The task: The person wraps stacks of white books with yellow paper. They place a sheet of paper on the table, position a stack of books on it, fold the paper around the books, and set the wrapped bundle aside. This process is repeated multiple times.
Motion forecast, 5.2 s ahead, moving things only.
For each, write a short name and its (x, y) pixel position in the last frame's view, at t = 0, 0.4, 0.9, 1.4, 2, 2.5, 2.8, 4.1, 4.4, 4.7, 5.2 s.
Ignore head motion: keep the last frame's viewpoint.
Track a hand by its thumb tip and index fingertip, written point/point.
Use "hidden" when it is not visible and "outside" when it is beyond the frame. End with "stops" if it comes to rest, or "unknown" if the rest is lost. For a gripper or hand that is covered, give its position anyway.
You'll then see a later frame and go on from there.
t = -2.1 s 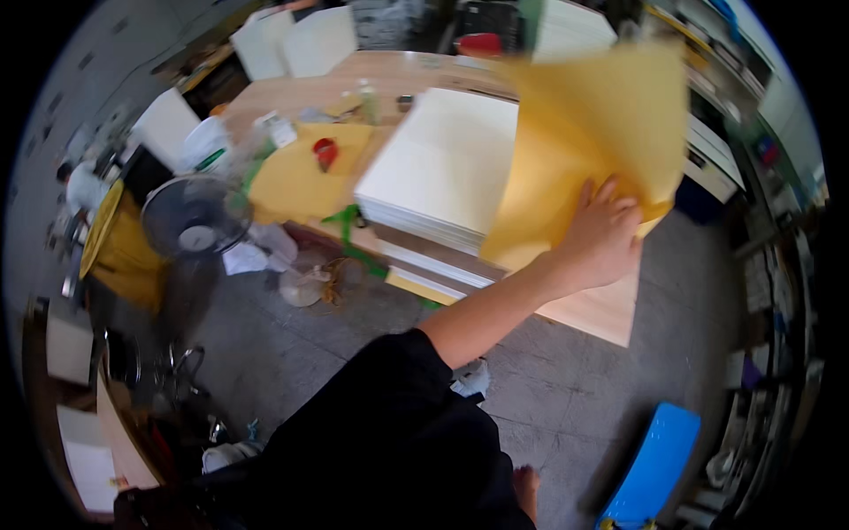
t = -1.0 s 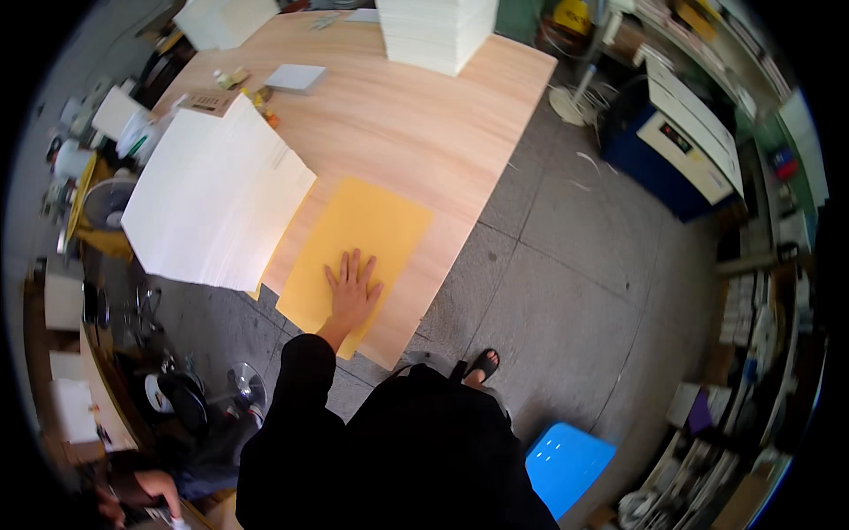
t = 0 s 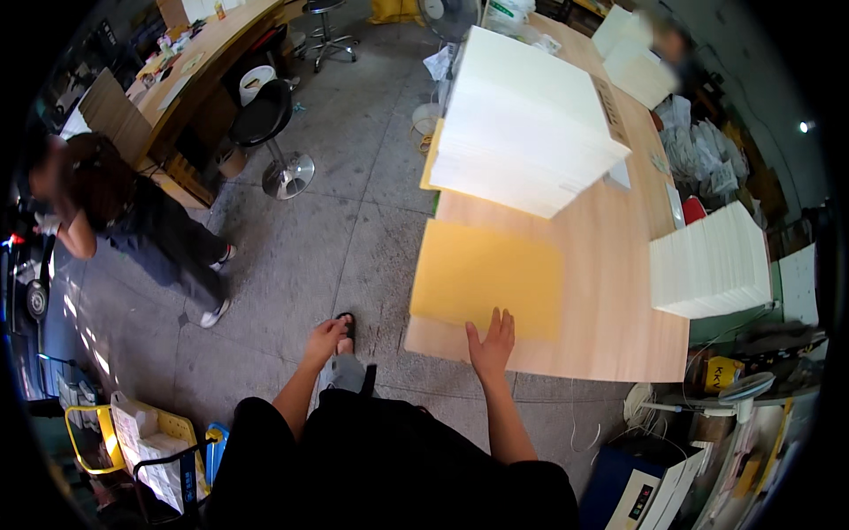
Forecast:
yellow paper sheet: (487, 278) (487, 278) (487, 278) (487, 278) (487, 278) (487, 278) (487, 278) (487, 278) (487, 278) (564, 222) (540, 284)
yellow paper sheet: (506, 66) (506, 66) (506, 66) (506, 66) (506, 66) (515, 67) (518, 65) (530, 344) (475, 342) (465, 336) (465, 304)
red tape dispenser: (505, 30) (505, 30) (505, 30) (505, 30) (527, 66) (523, 128) (521, 112) hidden hidden hidden hidden
left hand: (341, 323)/(344, 324) (325, 281)/(325, 282) (419, 115)/(418, 118) (487, 96)/(491, 94) (480, 91)/(490, 87) (499, 80)/(498, 84) (497, 77)/(495, 82) (359, 160)/(374, 166) (443, 244)/(458, 245) (489, 214)/(496, 221) (477, 246)/(495, 249)
right hand: (471, 326)/(498, 310) (449, 295)/(484, 284) (436, 304)/(473, 296) (342, 257)/(338, 273) (535, 88)/(534, 102) (532, 140)/(534, 150) (497, 79)/(502, 93) (424, 381)/(414, 384) (395, 389)/(387, 393) (403, 384)/(398, 390) (420, 335)/(418, 338)

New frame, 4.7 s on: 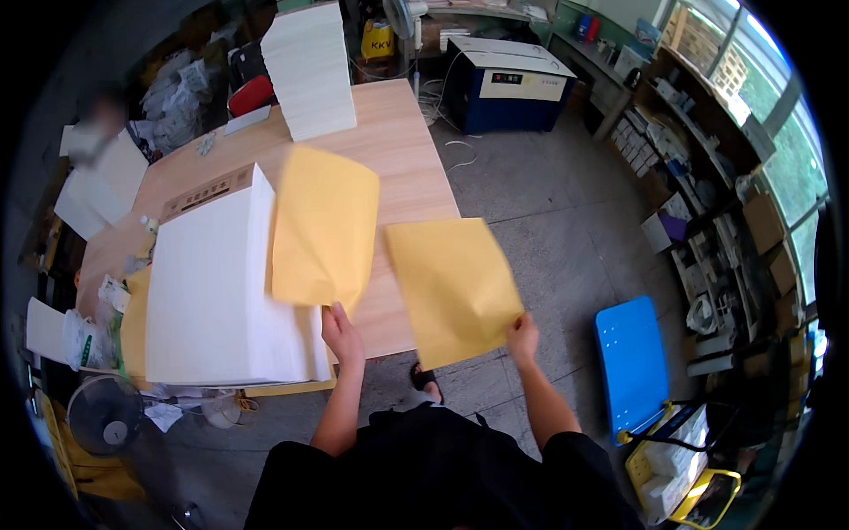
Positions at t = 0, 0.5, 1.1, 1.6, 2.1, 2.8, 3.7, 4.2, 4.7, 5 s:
yellow paper sheet: (325, 228) (399, 233) (373, 282) (395, 291) (394, 294) (392, 297) (366, 315) (382, 291) stops
yellow paper sheet: (454, 289) (424, 301) (437, 278) (406, 296) (405, 294) (399, 296) (375, 312) hidden hidden hidden
stack of white books with brown binding: hidden hidden hidden hidden hidden hidden hidden (301, 32) (301, 32) (288, 51)
left hand: (341, 305)/(343, 297) (386, 305)/(382, 287) (387, 352)/(387, 347) (408, 352)/(408, 348) (418, 358)/(428, 362) (375, 366)/(376, 364) (368, 375)/(366, 374) (315, 179)/(298, 180) (332, 2)/outside (331, 21)/(323, 19)
right hand: (511, 321)/(518, 322) (465, 328)/(467, 329) (465, 326)/(462, 321) (465, 327)/(455, 325) (463, 328)/(452, 330) (448, 346)/(447, 347) (557, 311)/(554, 316) (497, 217)/(497, 224) (396, 98)/(395, 93) (386, 105)/(383, 99)

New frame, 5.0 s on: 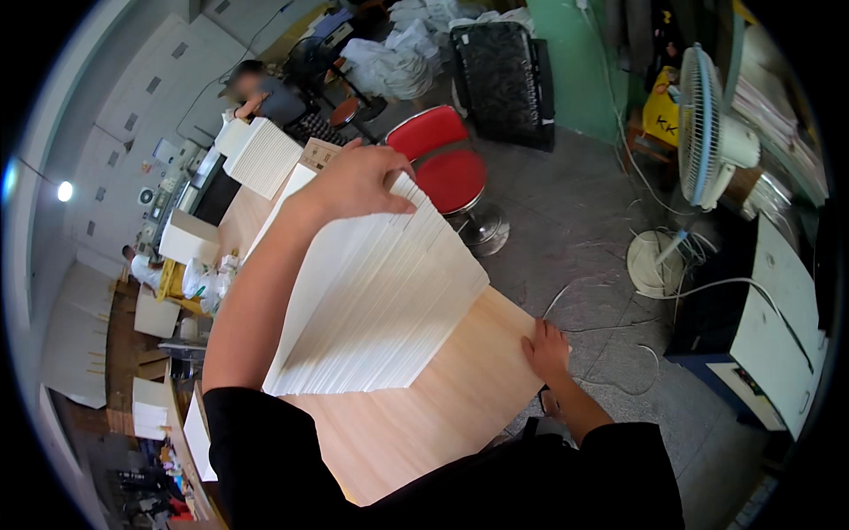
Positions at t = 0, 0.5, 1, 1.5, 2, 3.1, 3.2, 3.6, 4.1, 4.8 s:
stack of white books with brown binding: (332, 238) (308, 265) (308, 269) (308, 277) (309, 280) (376, 229) (367, 232) (369, 362) (446, 447) (436, 468)
left hand: (406, 211)/(407, 179) (380, 199)/(380, 176) (385, 197)/(411, 160) (389, 225)/(411, 193) (389, 229)/(409, 200) (256, 326)/(285, 305) (257, 325)/(286, 304) (296, 459)/(314, 440) (393, 500)/(405, 490) (381, 515)/(365, 496)
right hand: (526, 341)/(540, 320) (527, 345)/(540, 322) (528, 345)/(541, 323) (526, 344)/(539, 322) (526, 346)/(538, 324) (431, 159)/(431, 159) (429, 158)/(432, 156) (427, 327)/(431, 299) (474, 419)/(477, 412) (468, 450)/(452, 428)

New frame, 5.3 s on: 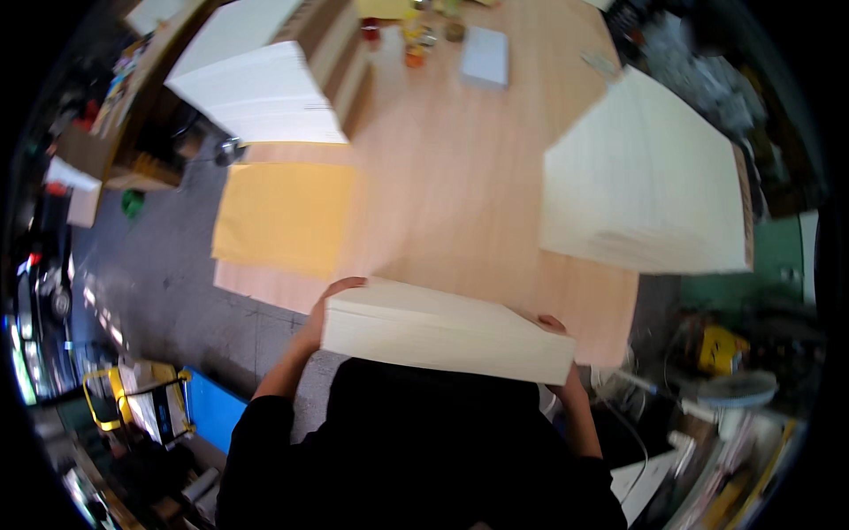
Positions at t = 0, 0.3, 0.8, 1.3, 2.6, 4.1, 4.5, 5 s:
stack of white books with brown binding: (448, 331) (448, 335) (458, 332) (448, 335) (285, 251) (262, 210) (272, 210) (272, 210)
left hand: (359, 313)/(360, 286) (324, 270)/(337, 254) (339, 261)/(369, 255) (359, 323)/(350, 287) (262, 207)/(284, 211) (173, 198)/(187, 202) (163, 239)/(173, 239) (588, 88)/(587, 84)
right hand: (530, 354)/(543, 323) (565, 322)/(563, 302) (616, 328)/(574, 289) (554, 338)/(561, 317) (458, 261)/(452, 236) (358, 213)/(360, 217) (467, 217)/(484, 216) (615, 341)/(618, 348)

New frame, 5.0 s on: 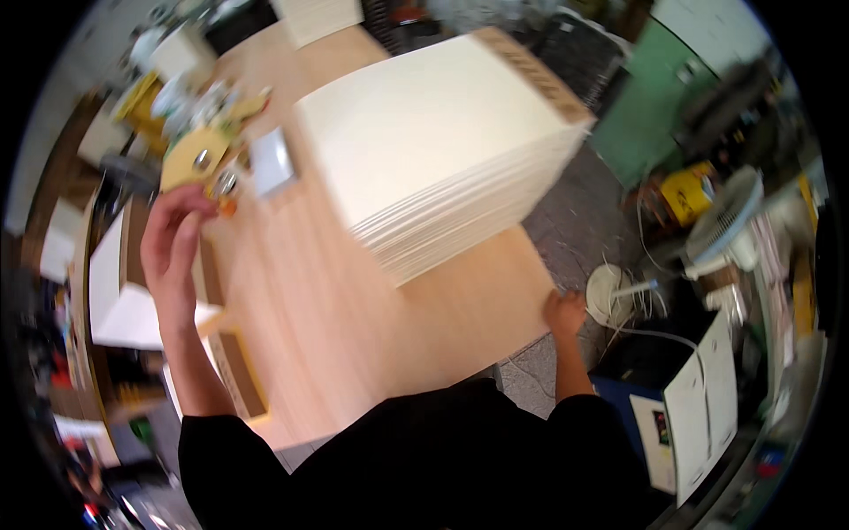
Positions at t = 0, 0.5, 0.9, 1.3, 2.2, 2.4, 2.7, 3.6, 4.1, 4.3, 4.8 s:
stack of white books with brown binding: (438, 132) (444, 123) (436, 124) (440, 125) (433, 79) (443, 87) (396, 135) (401, 268) (390, 364) (387, 367) (396, 389)
left hand: (198, 217)/(209, 203) (558, 135)/(559, 118) (557, 123)/(561, 111) (558, 130)/(565, 126) (544, 169)/(561, 166) (570, 164)/(592, 147) (281, 156)/(277, 157) (322, 390)/(302, 366) (332, 414)/(308, 384) (324, 416)/(301, 388) (292, 416)/(285, 395)
right hand: (556, 293)/(567, 296) (540, 292)/(540, 302) (537, 292)/(537, 301) (537, 292)/(538, 302) (536, 291)/(537, 300) (539, 291)/(540, 299) (529, 267)/(540, 256) (415, 338)/(406, 254) (404, 401)/(357, 360) (441, 381)/(416, 342) (490, 326)/(477, 282)

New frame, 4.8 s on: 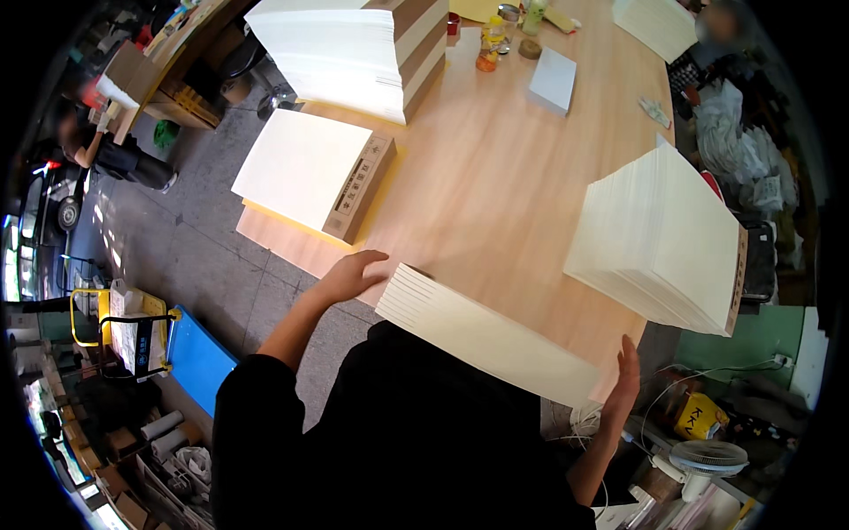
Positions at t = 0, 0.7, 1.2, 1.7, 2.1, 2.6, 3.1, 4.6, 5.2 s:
stack of white books with brown binding: (484, 335) (489, 333) (486, 336) (443, 309) (266, 197) (247, 165) (282, 162) (286, 142) (486, 214)
left hand: (388, 274)/(393, 249) (406, 295)/(414, 258) (413, 301)/(422, 267) (389, 289)/(405, 237) (278, 147)/(309, 157) (266, 127)/(281, 139) (239, 121)/(258, 132) (247, 145)/(266, 152) (629, 143)/(635, 126)
right hand: (622, 376)/(630, 340) (555, 378)/(565, 352) (544, 377)/(555, 359) (551, 366)/(559, 341) (478, 210)/(467, 194) (402, 163)/(396, 167) (398, 159)/(393, 163) (397, 201)/(394, 199) (610, 364)/(613, 372)

